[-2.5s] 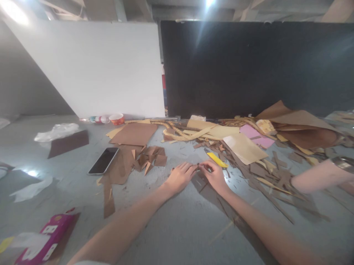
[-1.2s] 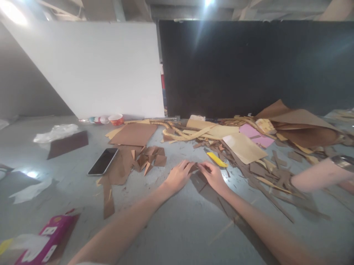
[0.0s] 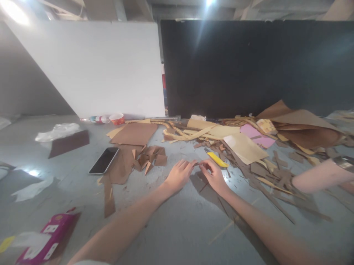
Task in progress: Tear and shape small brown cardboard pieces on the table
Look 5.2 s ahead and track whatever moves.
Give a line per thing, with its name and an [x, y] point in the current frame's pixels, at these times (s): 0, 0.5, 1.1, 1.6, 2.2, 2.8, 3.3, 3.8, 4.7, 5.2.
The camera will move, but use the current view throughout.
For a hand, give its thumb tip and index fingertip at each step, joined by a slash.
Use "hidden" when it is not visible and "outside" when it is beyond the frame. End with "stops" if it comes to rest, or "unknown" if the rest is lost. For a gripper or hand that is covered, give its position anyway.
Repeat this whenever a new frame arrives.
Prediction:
folded brown cardboard strip: [197, 164] [197, 163] [198, 164] [199, 166] [198, 167] [198, 167] [198, 167] [201, 156] [199, 141] [199, 141]
small brown cardboard piece: [161, 160] [161, 160] [161, 160] [161, 160] [161, 160] [161, 160] [161, 160] [159, 161] [194, 168] [191, 166]
left hand: [192, 169]/[197, 162] [193, 168]/[197, 162] [194, 170]/[199, 163] [196, 173]/[200, 166] [195, 172]/[200, 165] [195, 171]/[199, 164] [195, 172]/[200, 165] [180, 159]/[177, 153] [193, 168]/[194, 169] [193, 170]/[193, 173]
right hand: [200, 165]/[199, 167] [200, 166]/[199, 166] [198, 169]/[196, 167] [200, 166]/[201, 169] [199, 170]/[197, 169] [200, 168]/[199, 169] [199, 169]/[195, 171] [215, 155]/[214, 158] [199, 166]/[198, 163] [196, 168]/[193, 169]

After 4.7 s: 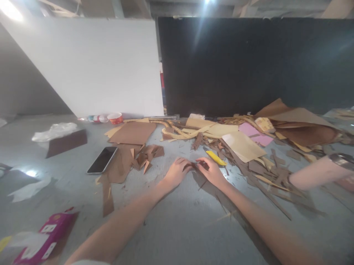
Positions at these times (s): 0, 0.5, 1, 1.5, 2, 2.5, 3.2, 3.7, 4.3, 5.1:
small brown cardboard piece: [192, 166] [190, 165] [188, 160] [189, 160] [190, 163] [190, 163] [191, 164] [189, 162] [191, 163] [193, 162]
left hand: [192, 167]/[193, 167] [191, 169]/[192, 171] [181, 154]/[183, 156] [188, 163]/[189, 160] [193, 167]/[192, 168] [192, 166]/[192, 170] [190, 165]/[190, 171] [189, 164]/[185, 171] [187, 173]/[191, 166] [187, 173]/[190, 166]
right hand: [198, 164]/[196, 162] [195, 167]/[192, 168] [196, 166]/[195, 168] [194, 164]/[193, 165] [194, 162]/[193, 162] [194, 162]/[192, 163] [191, 165]/[194, 172] [192, 161]/[196, 167] [193, 162]/[193, 161] [194, 163]/[193, 162]

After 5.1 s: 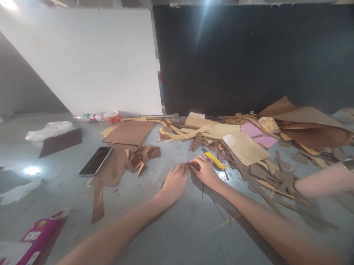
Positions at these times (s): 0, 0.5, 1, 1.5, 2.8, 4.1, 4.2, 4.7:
left hand: [184, 176]/[188, 168] [183, 176]/[188, 168] [182, 175]/[189, 169] [181, 173]/[188, 170] [177, 175]/[188, 166] [181, 174]/[191, 170] stops
right hand: [192, 165]/[190, 165] [192, 165]/[192, 166] [193, 169]/[188, 168] [194, 173]/[189, 170] [195, 176]/[192, 176] [192, 166]/[194, 169] [192, 165]/[193, 168] [192, 165]/[192, 166]

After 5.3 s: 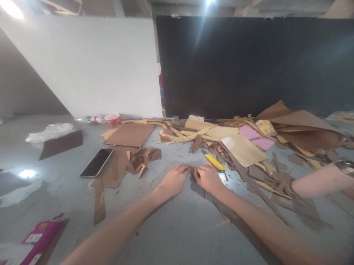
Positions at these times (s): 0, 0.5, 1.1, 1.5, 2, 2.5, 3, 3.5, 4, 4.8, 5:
left hand: [181, 178]/[192, 172] [183, 170]/[189, 164] [183, 172]/[191, 168] [183, 173]/[189, 172] [184, 175]/[191, 173] [182, 176]/[190, 173] [182, 177]/[191, 172] stops
right hand: [195, 169]/[197, 176] [192, 170]/[194, 172] [195, 169]/[195, 173] [194, 171]/[193, 171] [194, 168]/[194, 171] [192, 165]/[195, 170] [192, 166]/[195, 169] [191, 165]/[195, 169] [192, 165]/[194, 166] [197, 161]/[195, 168] [196, 162]/[196, 166]

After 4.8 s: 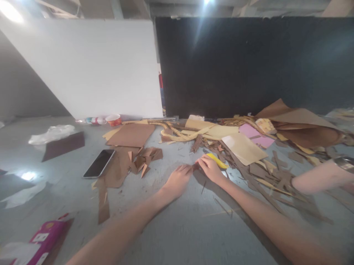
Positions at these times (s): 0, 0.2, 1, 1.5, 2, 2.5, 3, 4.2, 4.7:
small brown cardboard piece: [195, 166] [195, 166] [194, 168] [193, 169] [190, 167] [190, 167] [188, 167] stops
left hand: [186, 177]/[195, 172] [186, 177]/[194, 172] [185, 177]/[194, 171] [183, 175]/[194, 169] [183, 171]/[192, 167] [188, 166]/[189, 174] [188, 166]/[188, 174] [186, 163]/[187, 167] [186, 162]/[186, 168]
right hand: [199, 160]/[197, 167] [197, 161]/[198, 165] [195, 169]/[196, 172] [196, 171]/[197, 175] [194, 169]/[195, 173] [193, 165]/[195, 173] [191, 167]/[194, 169] [190, 171]/[184, 172] [193, 166]/[192, 167]

